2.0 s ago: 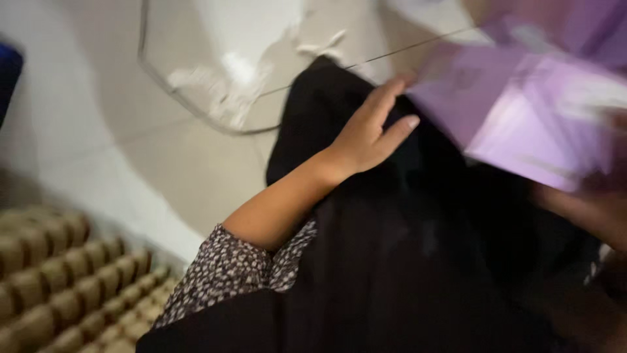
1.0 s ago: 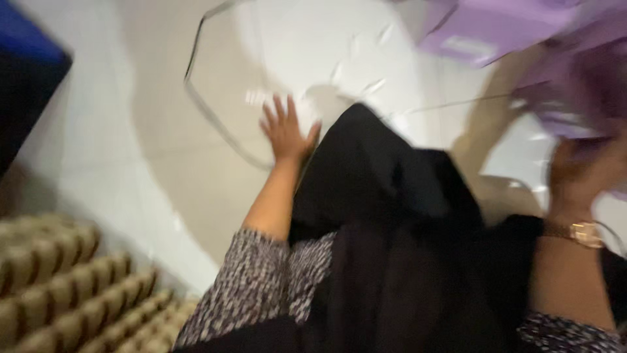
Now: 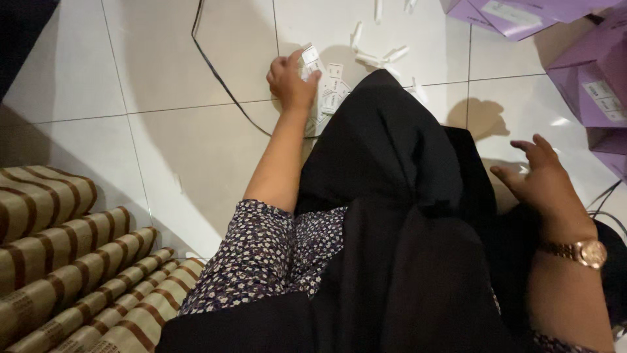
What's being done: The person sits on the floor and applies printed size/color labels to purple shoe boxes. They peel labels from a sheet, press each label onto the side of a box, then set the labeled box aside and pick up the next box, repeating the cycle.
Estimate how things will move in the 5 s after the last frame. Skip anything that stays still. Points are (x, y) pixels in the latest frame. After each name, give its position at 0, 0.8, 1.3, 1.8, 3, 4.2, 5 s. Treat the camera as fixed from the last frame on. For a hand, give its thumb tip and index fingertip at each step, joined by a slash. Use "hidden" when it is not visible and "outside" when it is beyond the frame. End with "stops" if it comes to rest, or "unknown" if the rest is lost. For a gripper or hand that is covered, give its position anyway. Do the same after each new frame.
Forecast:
pile of white labels: (328, 93) (333, 79) stops
printed size/color label: (310, 57) (304, 81) hidden hidden (553, 150) outside outside
left hand: (321, 72)/(300, 45) (311, 85)/(301, 76) outside outside (569, 137)/(555, 126) outside outside
right hand: (495, 171)/(516, 143) (478, 155)/(497, 130) outside outside outside outside outside

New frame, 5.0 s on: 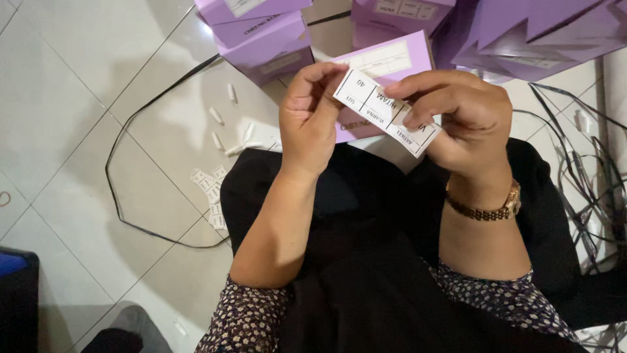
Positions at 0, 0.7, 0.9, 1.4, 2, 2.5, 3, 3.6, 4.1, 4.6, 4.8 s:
printed size/color label: (386, 111) (387, 132) (420, 80) (426, 73) (419, 74) (420, 76) (413, 70) (389, 84) (394, 90) (509, 60) (556, 70)
white label backing strip: hidden hidden hidden hidden hidden hidden hidden hidden hidden (395, 97) (378, 157)
left hand: (340, 82)/(345, 70) (371, 112)/(374, 100) (367, 111)/(373, 92) (368, 118)/(371, 108) (372, 120)/(376, 116) (372, 125)/(374, 119) (373, 122)/(374, 119) (373, 113)/(378, 111) (380, 117)/(376, 116) (353, 130)/(351, 124) (353, 160)/(359, 151)
right hand: (413, 116)/(413, 119) (393, 128)/(397, 112) (418, 80)/(425, 81) (430, 67)/(435, 67) (421, 68)/(428, 73) (421, 71)/(433, 67) (412, 73)/(447, 33) (396, 113)/(388, 105) (402, 106)/(404, 105) (581, 59)/(544, 81) (615, 67)/(575, 87)

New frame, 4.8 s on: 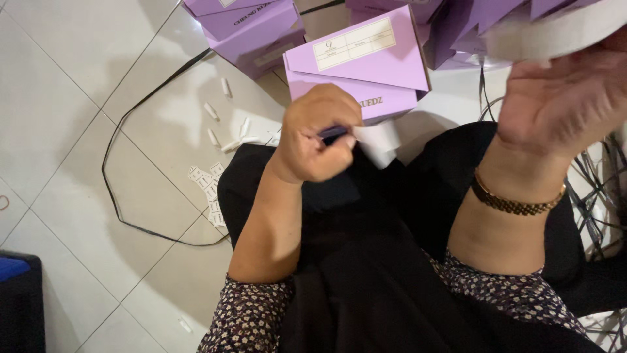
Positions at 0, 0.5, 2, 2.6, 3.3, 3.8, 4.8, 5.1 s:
printed size/color label: (554, 34) (559, 14) (411, 71) (364, 110) (378, 92) (373, 87) (382, 101) (384, 110)
white label backing strip: (376, 142) (275, 138) stops
purple shoe box: (356, 69) (356, 69) (347, 113) (353, 114) (356, 115) (356, 116) (372, 125) (374, 128)
left hand: (345, 143)/(350, 134) (397, 155)/(371, 141) (368, 146)/(360, 124) (340, 132)/(340, 119) (327, 99)/(323, 80) (322, 92)/(320, 94) (336, 105)/(331, 115) (344, 116)/(333, 125)
right hand: (617, 25)/(574, 51) (614, 25)/(569, 48) (439, 81)/(435, 79) (397, 121)/(408, 66) (427, 83)/(428, 83) (419, 80)/(426, 81) (427, 88)/(435, 93) (420, 98)/(430, 109)

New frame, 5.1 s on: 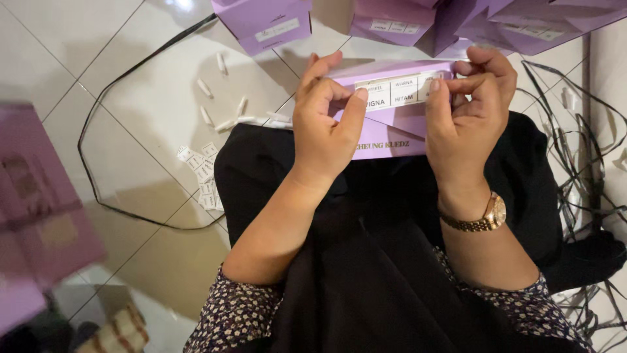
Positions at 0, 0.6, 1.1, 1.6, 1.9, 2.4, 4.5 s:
printed size/color label: (400, 91) (397, 92) (396, 90) (395, 90) (393, 87) (392, 74) hidden
purple shoe box: (388, 110) (387, 109) (387, 109) (387, 107) (383, 108) (379, 100) outside
left hand: (361, 96)/(349, 105) (361, 94)/(348, 102) (361, 92)/(347, 98) (364, 93)/(346, 98) (360, 88)/(324, 95) (351, 88)/(322, 49) (463, 35)/(445, 36)
right hand: (434, 82)/(443, 93) (429, 84)/(439, 92) (427, 82)/(437, 92) (425, 85)/(466, 68) (427, 83)/(467, 73) (398, 93)/(430, 55) outside

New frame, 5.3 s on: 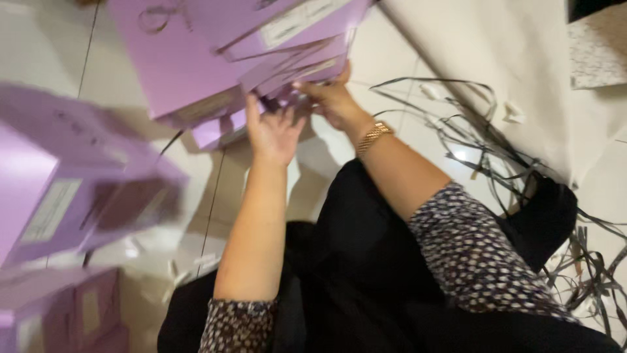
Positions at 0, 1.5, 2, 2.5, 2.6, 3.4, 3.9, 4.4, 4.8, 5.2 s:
stack of purple shoe boxes: (289, 59) (278, 13) hidden hidden hidden hidden hidden hidden hidden hidden
purple shoe box: (206, 106) (206, 106) (216, 113) (229, 136) (227, 140) (236, 152) (239, 151) (205, 138) (220, 137) (225, 140)
purple shoe box: (220, 130) (220, 130) (241, 150) (241, 180) (239, 185) (244, 184) (237, 184) (234, 170) (235, 160) (237, 158)
left hand: (247, 100)/(273, 97) (270, 164)/(236, 159) (244, 160)/(193, 152) (242, 177)/(190, 168) (242, 179)/(180, 169) (211, 178)/(186, 167) (243, 182)/(210, 165) (231, 172)/(183, 169) (225, 165)/(199, 155) (225, 165)/(165, 161)
right hand: (294, 84)/(306, 61) (276, 30)/(289, 22) (223, 92)/(230, 93) (244, 122)/(246, 109) (247, 120)/(247, 110) (258, 158)/(246, 126) (250, 176)/(238, 135) (238, 169)/(226, 113) (249, 117)/(249, 109) (261, 113)/(263, 116)

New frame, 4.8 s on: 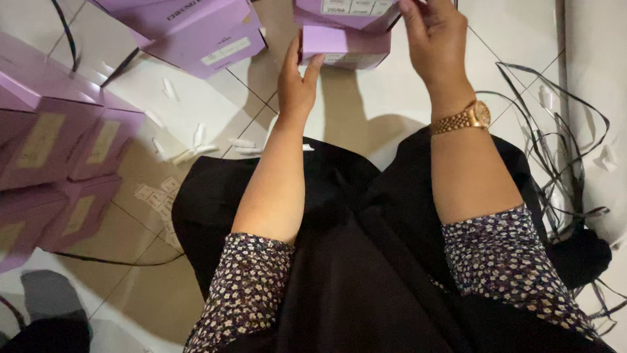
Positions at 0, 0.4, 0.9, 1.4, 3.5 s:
purple shoe box: (348, 10) (345, 18) (345, 30) outside outside
purple shoe box: (345, 47) (346, 47) (344, 57) (354, 42) outside
left hand: (325, 49)/(302, 20) (328, 48)/(273, 1) (320, 48)/(288, 5) (335, 51)/(307, 12) outside
right hand: (401, 3)/outside (412, 8)/(406, 15) (410, 45)/(416, 6) outside/(382, 4) outside

